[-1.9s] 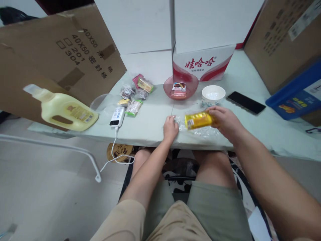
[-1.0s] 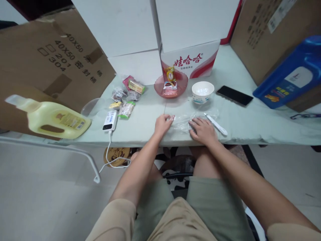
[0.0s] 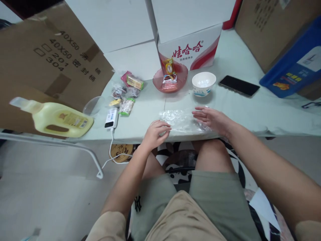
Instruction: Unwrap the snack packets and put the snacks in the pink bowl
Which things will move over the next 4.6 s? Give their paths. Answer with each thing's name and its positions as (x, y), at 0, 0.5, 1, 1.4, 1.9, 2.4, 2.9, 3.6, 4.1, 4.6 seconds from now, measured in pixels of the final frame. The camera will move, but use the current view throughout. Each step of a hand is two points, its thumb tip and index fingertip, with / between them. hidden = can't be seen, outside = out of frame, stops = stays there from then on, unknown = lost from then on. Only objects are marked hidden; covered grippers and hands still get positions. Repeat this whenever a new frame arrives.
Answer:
clear plastic wrap sheet: (183, 121) (182, 129) (184, 132) (186, 135) (175, 133) (179, 131) (172, 128) (166, 134) (172, 131) (170, 131)
left hand: (168, 131)/(171, 132) (160, 131)/(161, 133) (165, 140)/(166, 134) (167, 145)/(167, 130) (148, 131)/(149, 130) (154, 134)/(156, 134) (144, 125)/(146, 126) (142, 136)/(144, 137) (154, 143)/(154, 150) (154, 144)/(151, 143)
right hand: (199, 112)/(195, 109) (190, 144)/(188, 128) (200, 144)/(196, 146) (203, 143)/(200, 144) (202, 143)/(200, 141) (195, 144)/(195, 145) (192, 124)/(195, 118) (191, 134)/(190, 131) (192, 135)/(192, 136) (187, 138)/(187, 138)

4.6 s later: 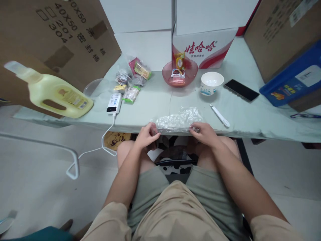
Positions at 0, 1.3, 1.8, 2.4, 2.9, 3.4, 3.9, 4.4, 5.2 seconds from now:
clear plastic wrap sheet: (176, 122) (169, 120) (175, 122) (169, 122) (179, 119) (181, 118) (180, 120) (174, 122) (172, 124)
left hand: (158, 133)/(155, 132) (138, 92)/(140, 95) (160, 120)/(160, 117) (153, 95)/(153, 93) (159, 125)/(163, 123) (161, 129)/(164, 126) (160, 132)/(158, 120) (152, 118)/(149, 119) (151, 121)/(149, 124)
right hand: (191, 130)/(190, 130) (192, 132)/(194, 136) (191, 132)/(191, 135) (192, 129)/(189, 130) (197, 120)/(197, 120) (200, 119)/(198, 117) (202, 116)/(204, 117) (196, 122)/(196, 116) (193, 125)/(191, 123)

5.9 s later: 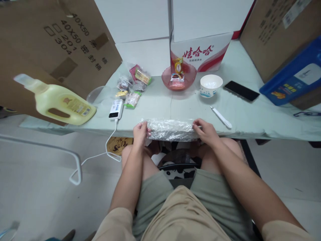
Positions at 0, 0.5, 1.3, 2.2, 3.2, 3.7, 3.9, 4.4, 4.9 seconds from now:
clear plastic wrap sheet: (171, 130) (174, 131) (163, 133) (172, 126) (170, 128) (168, 125) (169, 126) (169, 126) (172, 127)
left hand: (147, 122)/(146, 126) (152, 124)/(149, 122) (161, 125)/(158, 124) (163, 127)/(155, 114) (165, 125)/(162, 121) (167, 126)/(163, 122) (164, 127)/(164, 122) (160, 125)/(159, 123) (166, 130)/(163, 123)
right hand: (194, 125)/(192, 127) (196, 126)/(194, 122) (173, 134)/(174, 132) (178, 122)/(183, 112) (176, 125)/(180, 115) (176, 126)/(177, 120) (175, 126)/(179, 127) (179, 125)/(177, 120) (177, 128)/(180, 115)

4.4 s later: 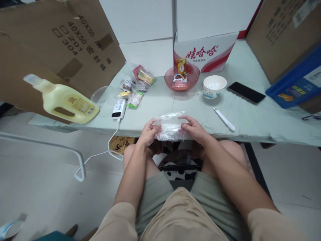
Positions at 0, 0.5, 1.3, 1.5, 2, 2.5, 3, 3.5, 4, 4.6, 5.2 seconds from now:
clear plastic wrap sheet: (171, 127) (173, 128) (172, 127) (172, 131) (218, 76) hidden hidden hidden hidden hidden hidden
green-edged cracker packet: (135, 100) (135, 100) (135, 100) (135, 100) (135, 100) (135, 100) (135, 100) (143, 103) (169, 111) (162, 118) (160, 114)
clear plastic wrap sheet: (136, 99) (136, 99) (136, 99) (136, 99) (136, 99) (136, 99) (136, 99) (144, 101) (169, 111) (162, 117) (162, 117)
left hand: (161, 126)/(160, 123) (168, 131)/(164, 124) (172, 129)/(171, 127) (172, 131)/(171, 129) (163, 122)/(164, 121) (163, 120)/(165, 121) (147, 116)/(147, 122) (127, 117)/(129, 122) (159, 112)/(161, 115) (155, 113)/(163, 114) (165, 118)/(160, 113)
right hand: (180, 127)/(178, 121) (179, 129)/(182, 116) (175, 128)/(177, 126) (175, 130)/(178, 124) (218, 85)/(219, 82) (206, 92)/(205, 94) (162, 94)/(161, 87) (147, 110)/(141, 106) (176, 119)/(167, 113) (168, 126)/(163, 118) (169, 128)/(164, 125)

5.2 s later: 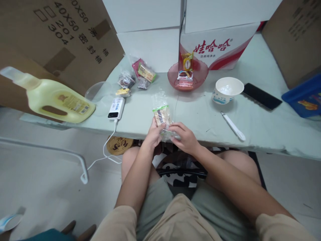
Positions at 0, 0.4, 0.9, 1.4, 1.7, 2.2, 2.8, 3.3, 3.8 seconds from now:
green-edged cracker packet: (162, 118) (162, 120) (168, 122) (167, 122) (176, 134) (167, 124) (163, 125) (153, 119) (161, 116)
clear plastic wrap sheet: (164, 122) (165, 122) (169, 124) (168, 119) (178, 130) (167, 123) (163, 124) (154, 119) (162, 115)
white utility knife: (234, 127) (234, 127) (234, 127) (234, 127) (234, 127) (234, 127) (234, 127) (223, 118) (184, 123)
left hand: (168, 124)/(162, 116) (168, 124)/(160, 114) (174, 129)/(166, 118) (173, 129)/(166, 116) (178, 132)/(177, 122) (171, 125)/(166, 119) (163, 122)/(162, 120) (153, 121)/(149, 115) (163, 120)/(156, 115)
right hand: (172, 137)/(167, 133) (178, 128)/(178, 128) (177, 131)/(177, 129) (175, 127)/(181, 116) (180, 121)/(179, 114) (173, 134)/(166, 126) (170, 136)/(163, 132) (221, 122)/(224, 118) (185, 121)/(184, 119)

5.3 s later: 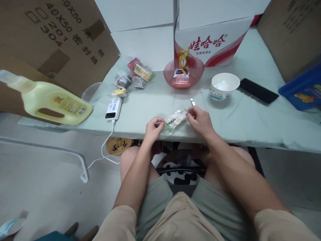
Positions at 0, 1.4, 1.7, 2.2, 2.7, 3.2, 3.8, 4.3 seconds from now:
green-edged cracker packet: (175, 120) (186, 116) (192, 97) (193, 71) stops
clear plastic wrap sheet: (175, 120) (142, 115) (158, 118) (159, 129) (163, 132) (172, 124) stops
left hand: (165, 122)/(163, 120) (118, 112)/(120, 112) (134, 111)/(134, 114) (135, 113)/(140, 115) (135, 112)/(148, 114) (146, 118)/(145, 118) (155, 127)/(153, 119) (146, 124)/(146, 125)
right hand: (188, 114)/(187, 114) (183, 115)/(185, 110) (189, 95)/(192, 87) (181, 114)/(184, 108) (177, 120)/(179, 116) (197, 111)/(200, 109) (189, 118)/(187, 114) (196, 115)/(197, 116)

